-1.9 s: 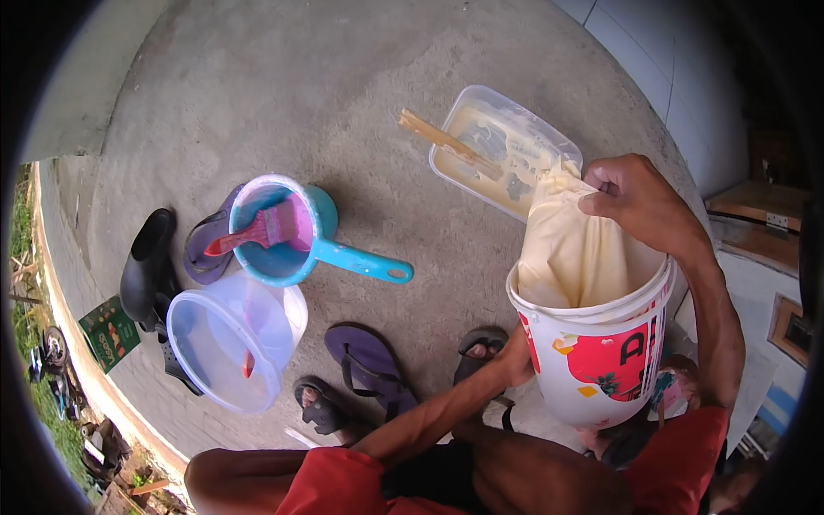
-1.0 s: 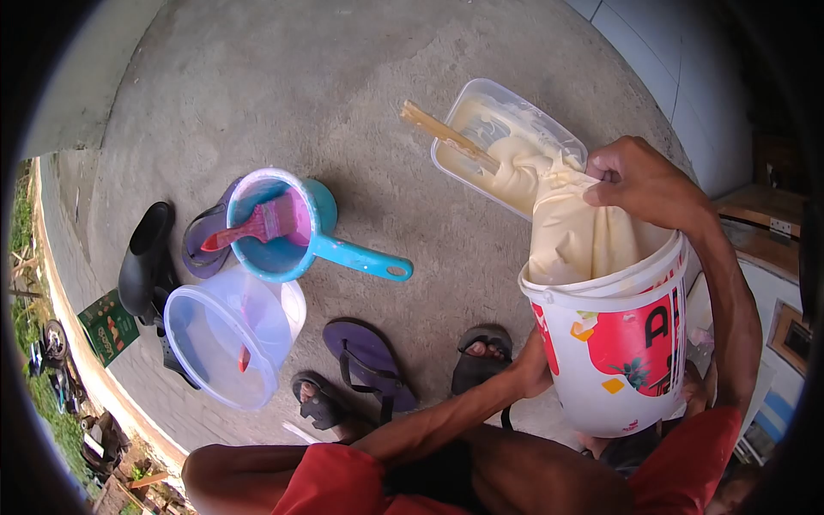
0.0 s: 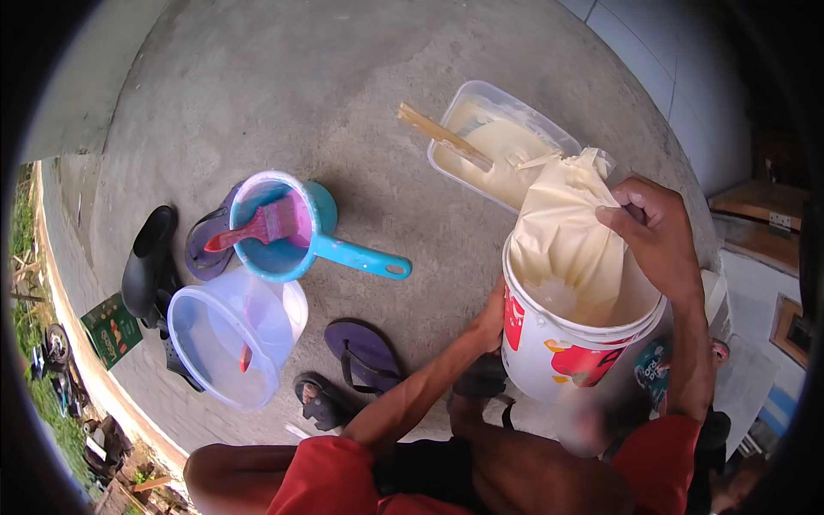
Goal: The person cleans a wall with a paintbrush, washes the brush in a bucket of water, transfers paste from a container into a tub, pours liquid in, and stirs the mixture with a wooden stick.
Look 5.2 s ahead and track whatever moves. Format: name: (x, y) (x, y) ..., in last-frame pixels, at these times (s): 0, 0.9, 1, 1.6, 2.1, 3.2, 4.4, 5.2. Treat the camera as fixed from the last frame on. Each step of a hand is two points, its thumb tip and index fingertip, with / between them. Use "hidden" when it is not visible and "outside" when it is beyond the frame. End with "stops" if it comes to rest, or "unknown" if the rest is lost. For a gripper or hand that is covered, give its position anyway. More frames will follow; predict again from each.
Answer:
white paint bucket with red label: (579, 315) (561, 289) (563, 289) (562, 291) (567, 296) (588, 365) (644, 386) (644, 386)
cream-coated plastic liner bag: (569, 238) (563, 246) (565, 251) (565, 253) (563, 267) (554, 342) hidden hidden
red-handled paintbrush: (246, 353) (246, 353) (246, 353) (246, 353) (246, 353) (246, 353) (246, 353) (233, 367)
left hand: (515, 267)/(538, 271) (514, 237)/(534, 242) (512, 237)/(533, 242) (488, 241)/(505, 242) (504, 266)/(494, 243) (514, 315)/(501, 286) (506, 399)/(502, 376) (244, 397)/(252, 396)
right hand: (605, 214)/(616, 214) (605, 238)/(611, 233) (605, 246)/(614, 240) (608, 246)/(616, 243) (608, 270)/(616, 266) (643, 352)/(654, 329) (580, 361)/(571, 327) (236, 353)/(219, 364)

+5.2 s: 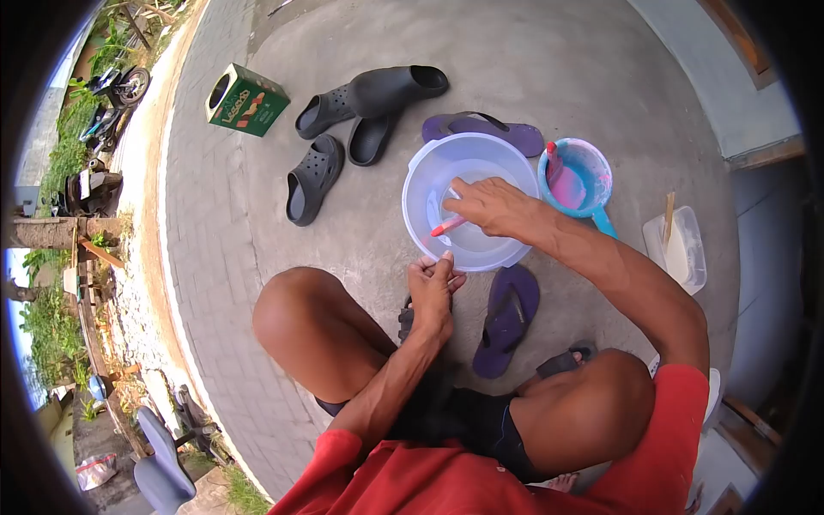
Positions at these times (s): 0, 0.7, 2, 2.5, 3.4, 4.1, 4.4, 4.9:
red-handled paintbrush: (453, 223) (473, 211) (478, 214) (492, 226) (486, 232) (450, 262) (450, 268) (432, 255)
left hand: (445, 251)/(439, 258) (456, 263)/(445, 260) (443, 266)/(443, 265) (484, 195)/(480, 202) (469, 195)/(473, 196) (468, 225)/(463, 227) (465, 237)/(465, 239) (445, 233)/(445, 234)
right hand: (480, 215)/(453, 209) (495, 212)/(488, 206) (493, 208)/(497, 211) (483, 218)/(478, 224) (489, 198)/(494, 204) (486, 228)/(491, 238) (473, 253)/(476, 256) (467, 244)/(463, 246)

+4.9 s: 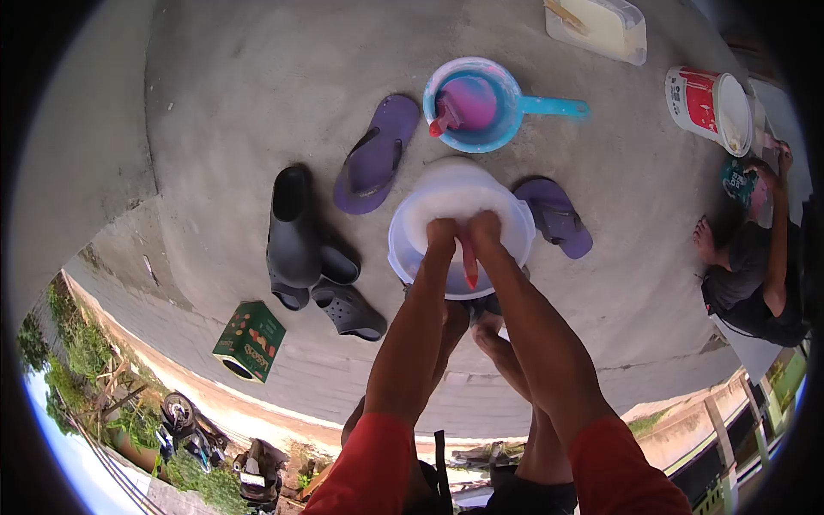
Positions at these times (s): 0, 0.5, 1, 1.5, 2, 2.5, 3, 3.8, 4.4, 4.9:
translucent plastic bucket: (461, 232) (461, 232) (461, 232) (461, 232) (461, 232) (461, 232) (461, 232) (461, 232) (465, 229) (532, 321)
red-handled paintbrush: (467, 255) (465, 254) (450, 249) (460, 241) (452, 252) (463, 263) (464, 266) (472, 251) stops
left hand: (452, 233)/(452, 231) (450, 226)/(444, 224) (456, 210)/(453, 214) (478, 185)/(467, 185) (444, 180)/(446, 189) (460, 214)/(456, 227) (455, 217)/(456, 235) (445, 240)/(446, 222) (428, 252)/(427, 233) (456, 298)/(462, 278)
right hand: (470, 215)/(470, 215) (459, 222)/(463, 219) (469, 233)/(470, 229) (472, 219)/(472, 215) (450, 225)/(463, 216) (462, 248)/(467, 244) (467, 249)/(463, 247) (491, 260)/(502, 248) (513, 265)/(517, 252) (578, 361)/(587, 351)

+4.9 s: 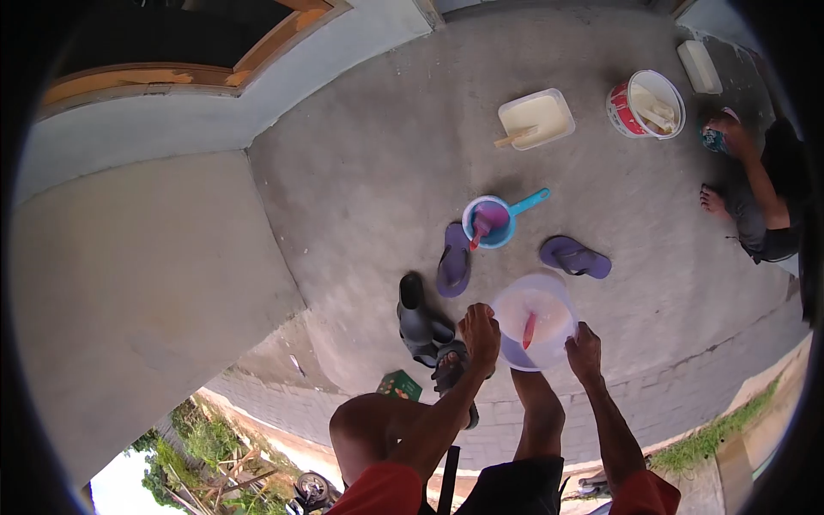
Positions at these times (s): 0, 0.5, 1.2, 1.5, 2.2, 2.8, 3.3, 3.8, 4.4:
translucent plastic bucket: (532, 322) (467, 242) (399, 107) (408, 92) stops
red-handled paintbrush: (529, 327) (529, 327) (529, 327) (529, 327) (456, 110) (451, 97) stops
left hand: (490, 319)/(487, 310) (394, 230)/(381, 217) (358, 93)/(352, 86) (374, 81)/(368, 75) (413, 90)/(420, 97) (407, 79)/(423, 87) (419, 81)/(429, 86) (412, 83)/(427, 85) (432, 86)/(437, 89)
right hand: (571, 338)/(575, 331) (525, 282)/(528, 266) (439, 120)/(444, 119) (446, 102)/(451, 101) (414, 97)/(417, 102) (407, 94)/(406, 103) (405, 96)/(407, 105) (413, 95)/(412, 103) (409, 102)/(410, 106)

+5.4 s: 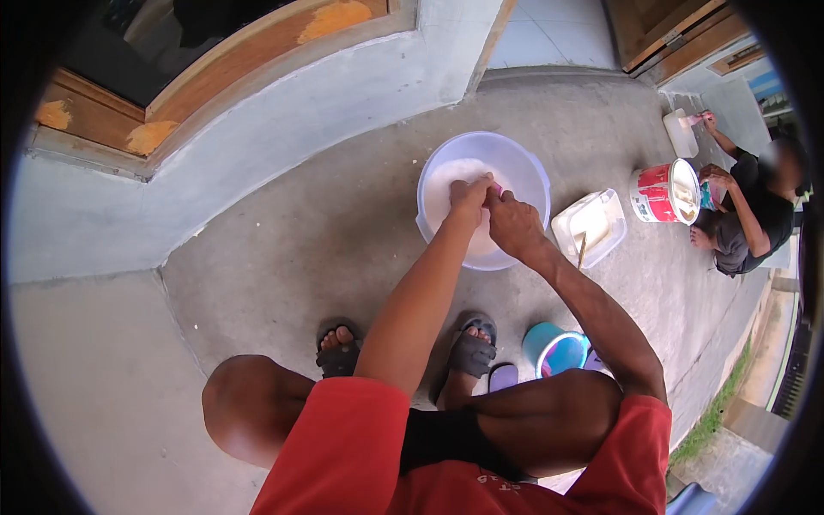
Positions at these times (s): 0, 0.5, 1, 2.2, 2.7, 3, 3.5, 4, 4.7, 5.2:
red-handled paintbrush: (496, 193) (489, 196) (490, 198) (497, 215) (497, 215) (492, 216) (484, 224) (488, 216) stops
left hand: (483, 171)/(483, 181) (460, 172)/(465, 177) (461, 178)/(465, 182) (455, 178)/(465, 190) (454, 175)/(458, 186) (457, 187)/(456, 191) (457, 188)/(462, 189) (452, 184)/(457, 185) (442, 177)/(454, 187) (468, 177)/(467, 188)
right hand: (500, 216)/(496, 189) (503, 217)/(497, 184) (494, 214)/(497, 184) (476, 185)/(483, 192) (474, 181)/(476, 191) (475, 182)/(473, 185) (473, 180)/(474, 189) (477, 183)/(478, 187) (469, 178)/(473, 189) (478, 168)/(482, 189)

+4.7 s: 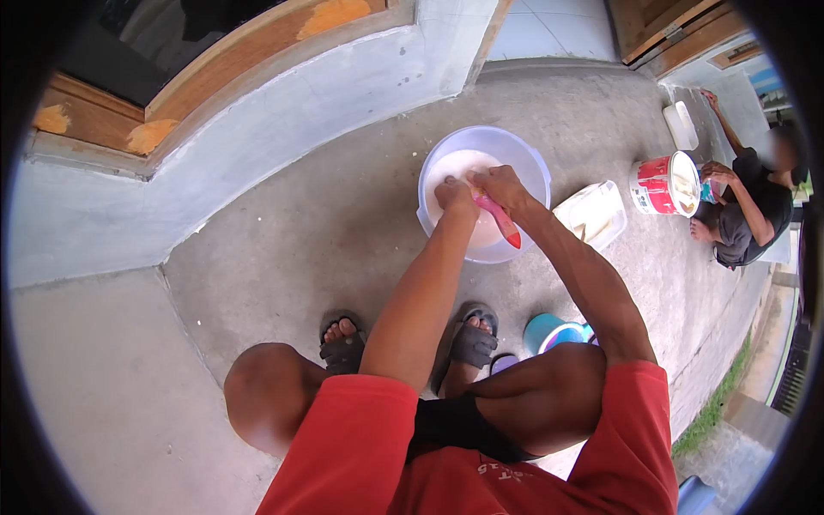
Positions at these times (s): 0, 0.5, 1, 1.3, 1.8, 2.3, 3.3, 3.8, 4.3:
red-handled paintbrush: (493, 210) (491, 211) (491, 208) (489, 212) (487, 212) (485, 211) (507, 184) (503, 207) (504, 208)
left hand: (442, 170)/(455, 179) (469, 169)/(467, 180) (455, 166)/(466, 177) (454, 167)/(462, 177) (456, 172)/(460, 181) (467, 175)/(461, 181) (489, 165)/(500, 174) (500, 187)/(501, 185) (497, 188)/(498, 181)
right hand: (470, 171)/(473, 181) (478, 160)/(482, 181) (476, 163)/(477, 182) (473, 166)/(475, 184) (472, 172)/(475, 191) (474, 190)/(470, 189) (521, 200)/(509, 183) (525, 232)/(501, 206) (528, 236)/(504, 207)

